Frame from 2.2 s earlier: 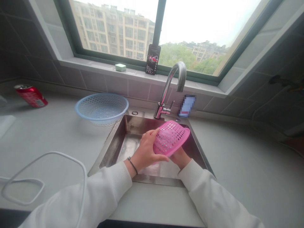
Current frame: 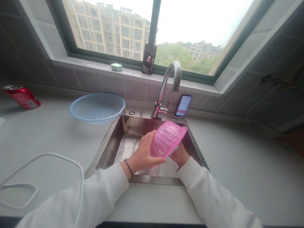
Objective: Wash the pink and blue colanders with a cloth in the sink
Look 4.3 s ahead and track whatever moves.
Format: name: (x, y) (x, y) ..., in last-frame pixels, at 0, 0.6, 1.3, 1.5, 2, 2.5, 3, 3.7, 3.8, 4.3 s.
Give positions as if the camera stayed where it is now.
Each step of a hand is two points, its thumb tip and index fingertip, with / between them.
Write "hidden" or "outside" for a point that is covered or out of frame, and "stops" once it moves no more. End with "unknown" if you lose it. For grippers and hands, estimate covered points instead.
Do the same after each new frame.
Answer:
right hand: (174, 130)/(163, 130) (169, 131)/(161, 129) (168, 132)/(159, 129) (167, 133)/(159, 130) (166, 133)/(158, 130) (164, 134)/(157, 131) (164, 134)/(157, 131) (168, 131)/(157, 131) (167, 132)/(157, 131) (171, 132)/(161, 130)

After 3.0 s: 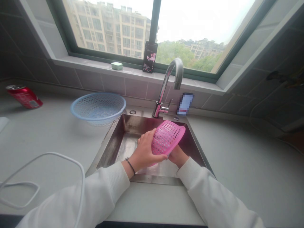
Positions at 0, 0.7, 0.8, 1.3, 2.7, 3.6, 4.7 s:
pale gray dishcloth: hidden (171, 153) (172, 151) (173, 149) (174, 147) (168, 152) (169, 153)
right hand: (165, 133)/(157, 131) (168, 131)/(157, 131) (168, 131)/(158, 130) (172, 131)/(162, 130) (173, 131)/(165, 129) (165, 132)/(161, 130) (169, 131)/(161, 128)

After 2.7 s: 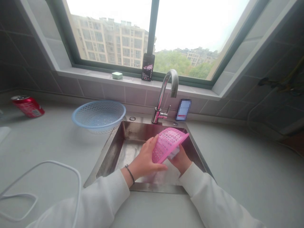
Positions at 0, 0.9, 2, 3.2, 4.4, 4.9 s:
pale gray dishcloth: (174, 153) (168, 158) (169, 159) (177, 150) (168, 163) (168, 162)
right hand: (172, 137)/(164, 135) (164, 138)/(160, 136) (168, 137)/(160, 134) (172, 135)/(164, 135) (165, 143)/(160, 138) (166, 142)/(159, 138)

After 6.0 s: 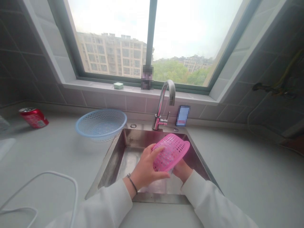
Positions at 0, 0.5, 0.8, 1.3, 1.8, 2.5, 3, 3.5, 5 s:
pale gray dishcloth: (171, 170) (171, 169) (171, 168) (171, 167) (170, 172) hidden hidden (178, 159) hidden
right hand: (170, 147)/(162, 145) (174, 145)/(165, 142) (170, 147)/(159, 145) (167, 145)/(160, 143) (169, 147)/(158, 145) (184, 139)/(164, 142) (182, 139)/(165, 141) (177, 141)/(167, 141) unknown

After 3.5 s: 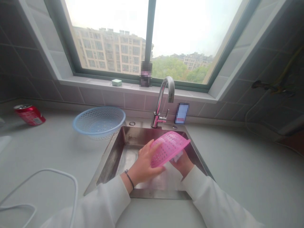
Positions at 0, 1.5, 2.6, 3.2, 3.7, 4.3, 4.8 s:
pink plastic colander: (169, 148) (167, 149) (169, 152) (169, 152) (161, 154) (164, 153) (166, 141)
pale gray dishcloth: (177, 156) hidden hidden hidden (175, 159) (173, 159) (167, 155)
left hand: (164, 170)/(161, 143) (164, 178)/(163, 144) (160, 178)/(167, 146) (162, 181)/(166, 147) unknown

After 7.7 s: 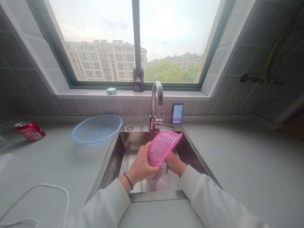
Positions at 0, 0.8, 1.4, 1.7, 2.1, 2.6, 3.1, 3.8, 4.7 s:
pale gray dishcloth: (165, 167) (172, 155) (165, 162) (174, 152) (166, 159) (167, 158) (162, 160) (168, 152) (160, 176)
left hand: (159, 168)/(153, 142) (160, 169)/(156, 143) (161, 168)/(154, 141) (161, 169)/(155, 143) (160, 168)/(153, 143) (160, 167)/(153, 143) (161, 165)/(147, 139) (160, 164)/(153, 141) (160, 164)/(152, 140)
right hand: (156, 144)/(152, 143) (167, 140)/(161, 140) (160, 144)/(154, 142) (170, 138)/(164, 138) (163, 142)/(160, 139) (163, 142)/(159, 139) (157, 149)/(155, 144) (165, 141)/(160, 140) (148, 164)/(146, 152)

